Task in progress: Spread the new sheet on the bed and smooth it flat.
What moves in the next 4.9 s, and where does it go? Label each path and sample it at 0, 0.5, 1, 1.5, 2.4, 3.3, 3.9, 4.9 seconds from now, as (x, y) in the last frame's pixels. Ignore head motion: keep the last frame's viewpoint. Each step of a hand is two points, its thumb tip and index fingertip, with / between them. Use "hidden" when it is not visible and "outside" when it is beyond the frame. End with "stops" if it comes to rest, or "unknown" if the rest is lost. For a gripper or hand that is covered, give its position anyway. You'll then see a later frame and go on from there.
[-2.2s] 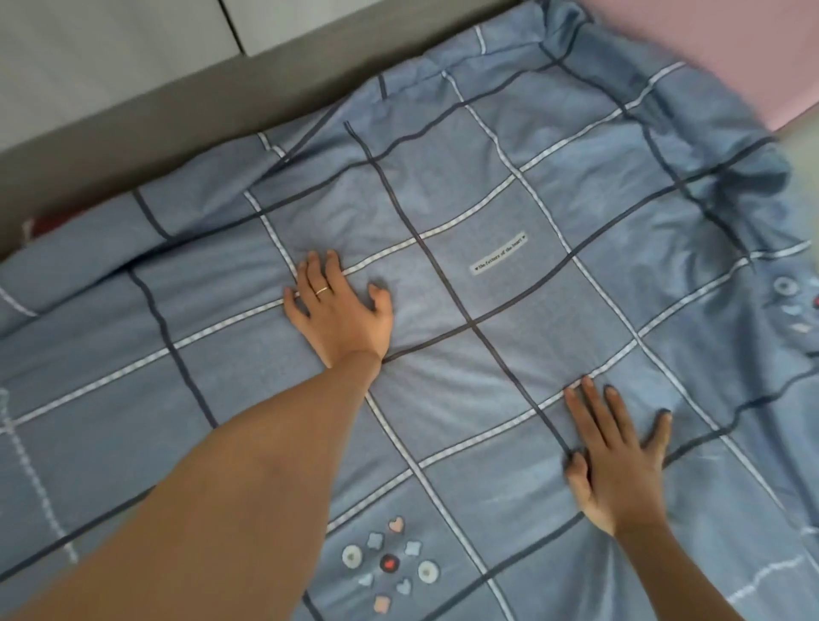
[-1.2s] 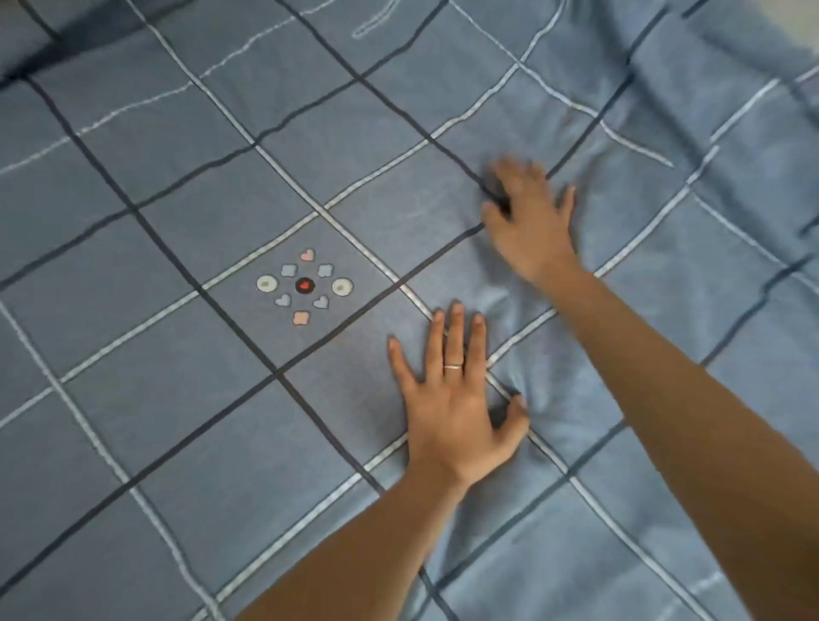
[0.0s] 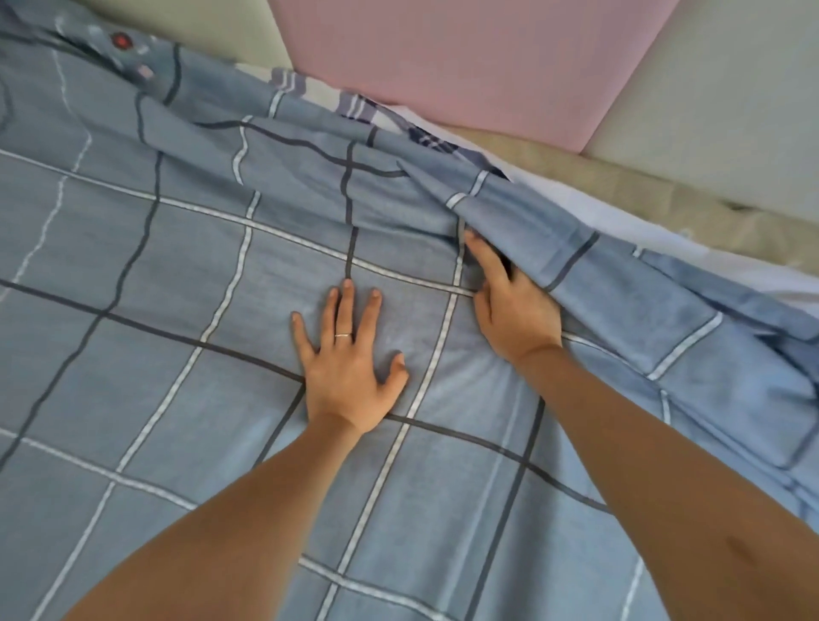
blue grid-pattern bed sheet: (397, 365) (412, 336) (416, 347) (414, 335) (412, 385) outside outside outside
left hand: (395, 352)/(370, 295) (395, 352)/(369, 297) (394, 353)/(369, 299) (394, 351)/(369, 300) (399, 357)/(371, 300) outside outside outside
right hand: (482, 282)/(470, 231) (548, 201)/(557, 144) (499, 311)/(505, 268) (607, 180)/(605, 159) (580, 282)/(611, 236) outside outside outside

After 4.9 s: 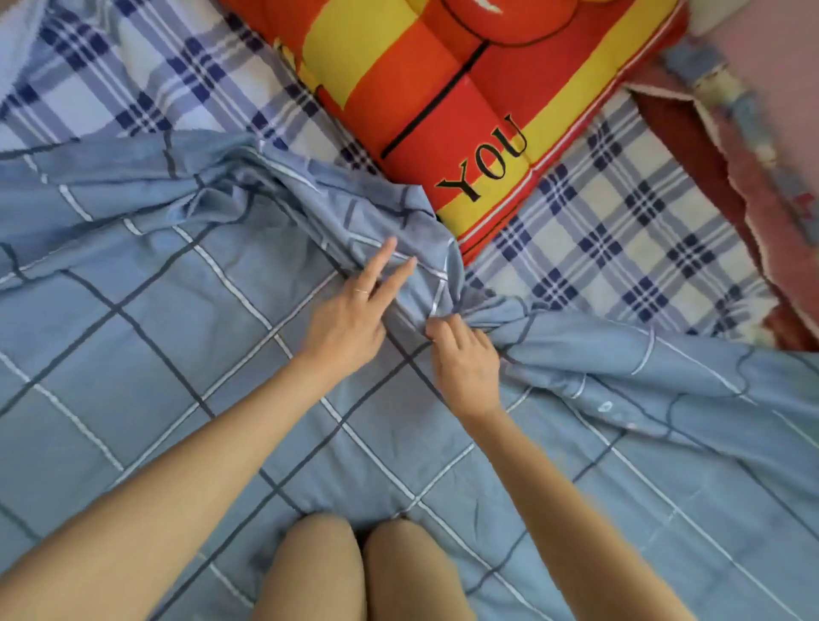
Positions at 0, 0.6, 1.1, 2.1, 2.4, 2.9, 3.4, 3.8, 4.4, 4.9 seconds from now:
blue grid-pattern bed sheet: (397, 410) (473, 439) (513, 362) (627, 338) (642, 334) (643, 333) (703, 309) (688, 305) (731, 317) (722, 335)
left hand: (366, 322)/(404, 259) (422, 368)/(421, 334) (506, 158)/(508, 114) (653, 208)/(682, 191) (652, 221)/(693, 195) (637, 260)/(631, 231) outside (772, 196)/outside (786, 128)/(781, 127) (713, 293)/(778, 258)
right hand: (439, 343)/(431, 331) (528, 365)/(525, 332) (720, 138)/(715, 118) (658, 373)/(692, 383) (658, 372)/(696, 384) (660, 373)/(697, 384) (662, 373)/(696, 385) (658, 374)/(693, 386) (658, 373)/(690, 387) (656, 371)/(692, 379)

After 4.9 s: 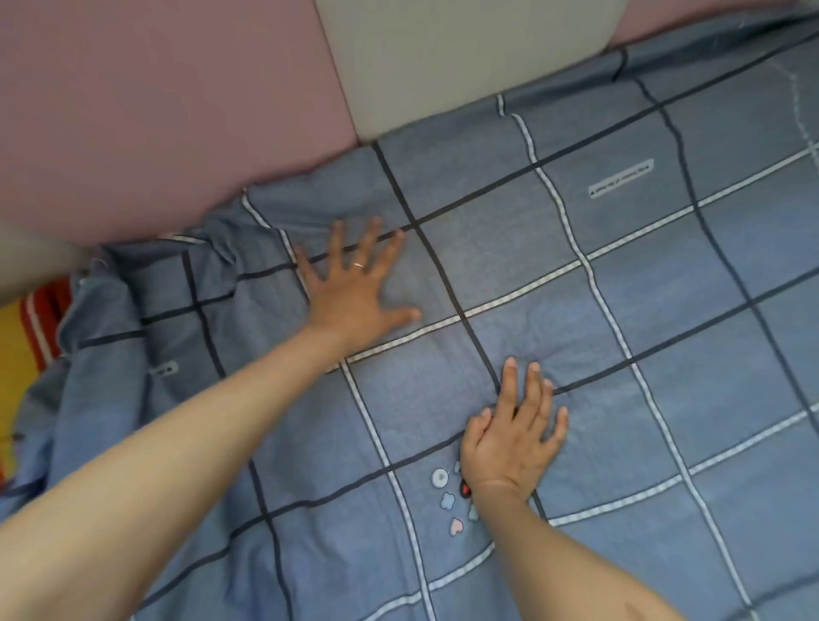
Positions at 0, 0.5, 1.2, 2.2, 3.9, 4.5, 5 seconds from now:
blue grid-pattern bed sheet: (454, 359) (457, 342) (430, 407) outside stops
red and yellow cherry-print pillow: (23, 339) (23, 339) (23, 339) (23, 339) outside hidden hidden
left hand: (418, 308)/(401, 228) (471, 277)/(472, 205) (297, 326)/(261, 292) outside unknown
right hand: (490, 408)/(521, 362) (490, 408)/(520, 359) (487, 412)/(513, 364) outside unknown

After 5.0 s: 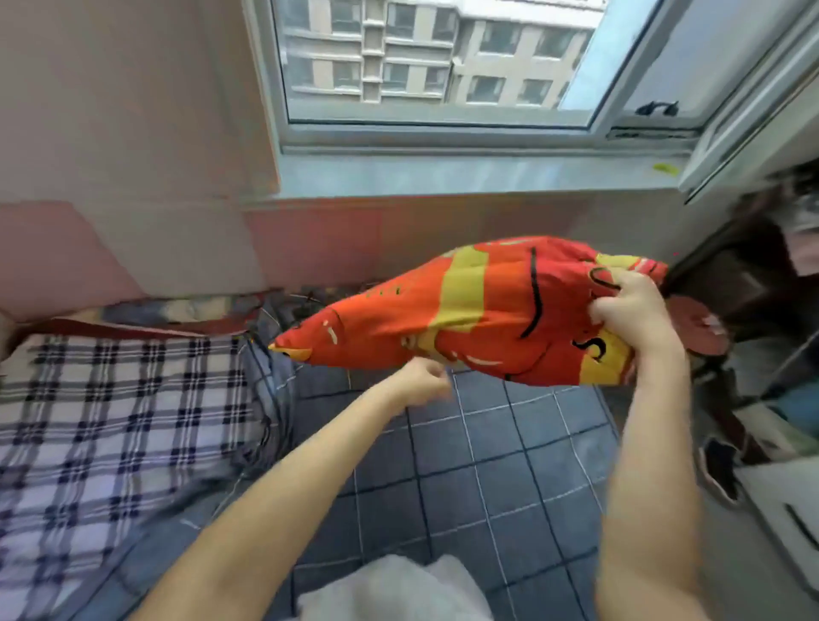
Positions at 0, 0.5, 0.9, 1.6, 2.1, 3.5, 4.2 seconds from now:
blue grid-pattern bed sheet: (422, 474) (422, 474) (422, 474) (219, 565) (112, 525) outside (161, 604)
navy and white plaid sheet: (122, 442) (122, 442) (122, 442) (122, 442) (122, 442) (66, 463) (71, 453)
left hand: (450, 392)/(448, 387) (286, 456)/(292, 452) (200, 550)/(206, 538) (139, 617)/(109, 571) outside outside outside

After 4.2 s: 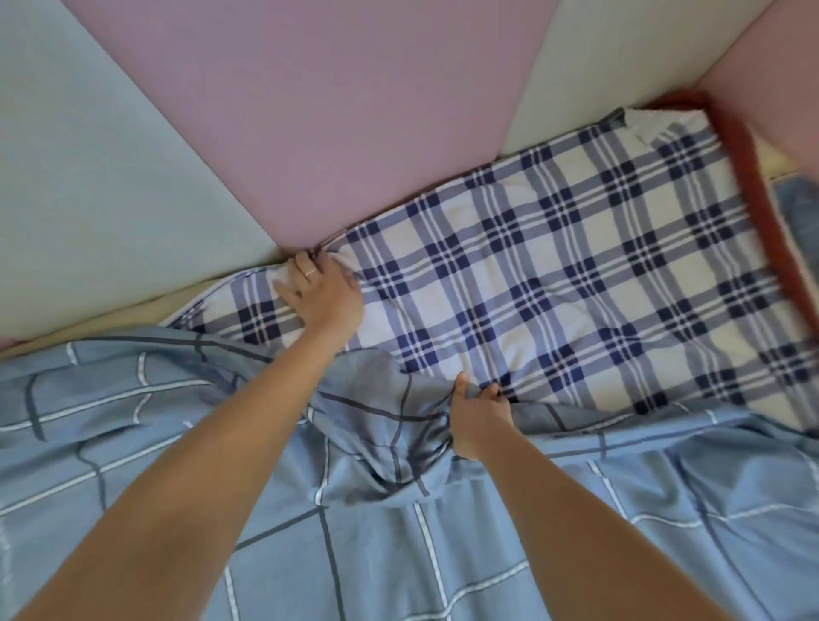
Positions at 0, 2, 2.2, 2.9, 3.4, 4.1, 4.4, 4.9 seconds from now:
blue grid-pattern bed sheet: (390, 493) (645, 498) stops
navy and white plaid sheet: (537, 275) (566, 263) (578, 256) (560, 266) (536, 259) (538, 265) (525, 266) (532, 262)
dark red blanket: (761, 205) (796, 221) (774, 199) (730, 163) outside stops
right hand: (469, 431)/(467, 370) (774, 327)/outside outside (702, 207)/(743, 199) (597, 171)/(617, 121) (595, 149)/(613, 114) (585, 139)/(611, 116) unknown

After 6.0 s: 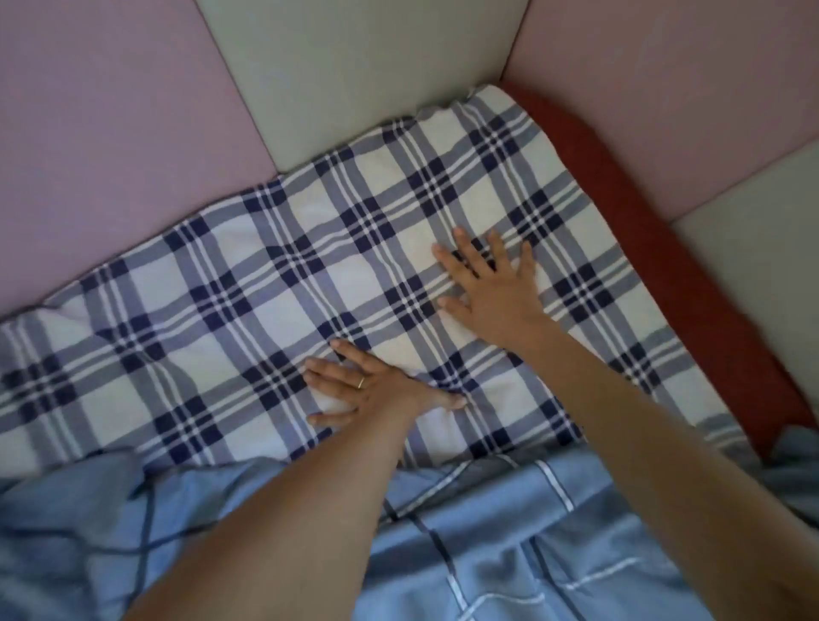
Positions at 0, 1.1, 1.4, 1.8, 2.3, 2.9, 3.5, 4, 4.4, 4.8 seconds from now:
blue grid-pattern bed sheet: (473, 538) outside outside outside outside outside (313, 607) (358, 446) (389, 374) (382, 340)
navy and white plaid sheet: (371, 301) (325, 137) stops
left hand: (471, 396)/(324, 347) outside outside (258, 523)/(240, 481) (129, 367)/(125, 355) (119, 540)/(147, 474) (181, 419)/(169, 373) (219, 253)/(171, 195) (270, 252)/(237, 189) (288, 245)/(244, 193)
right hand: (439, 292)/(443, 242) outside outside (525, 400)/(505, 410) (410, 481)/(386, 387) (406, 480)/(521, 423) (444, 441)/(452, 456) (547, 132)/(511, 150) (487, 135)/(509, 130) (497, 45)/(515, 66)

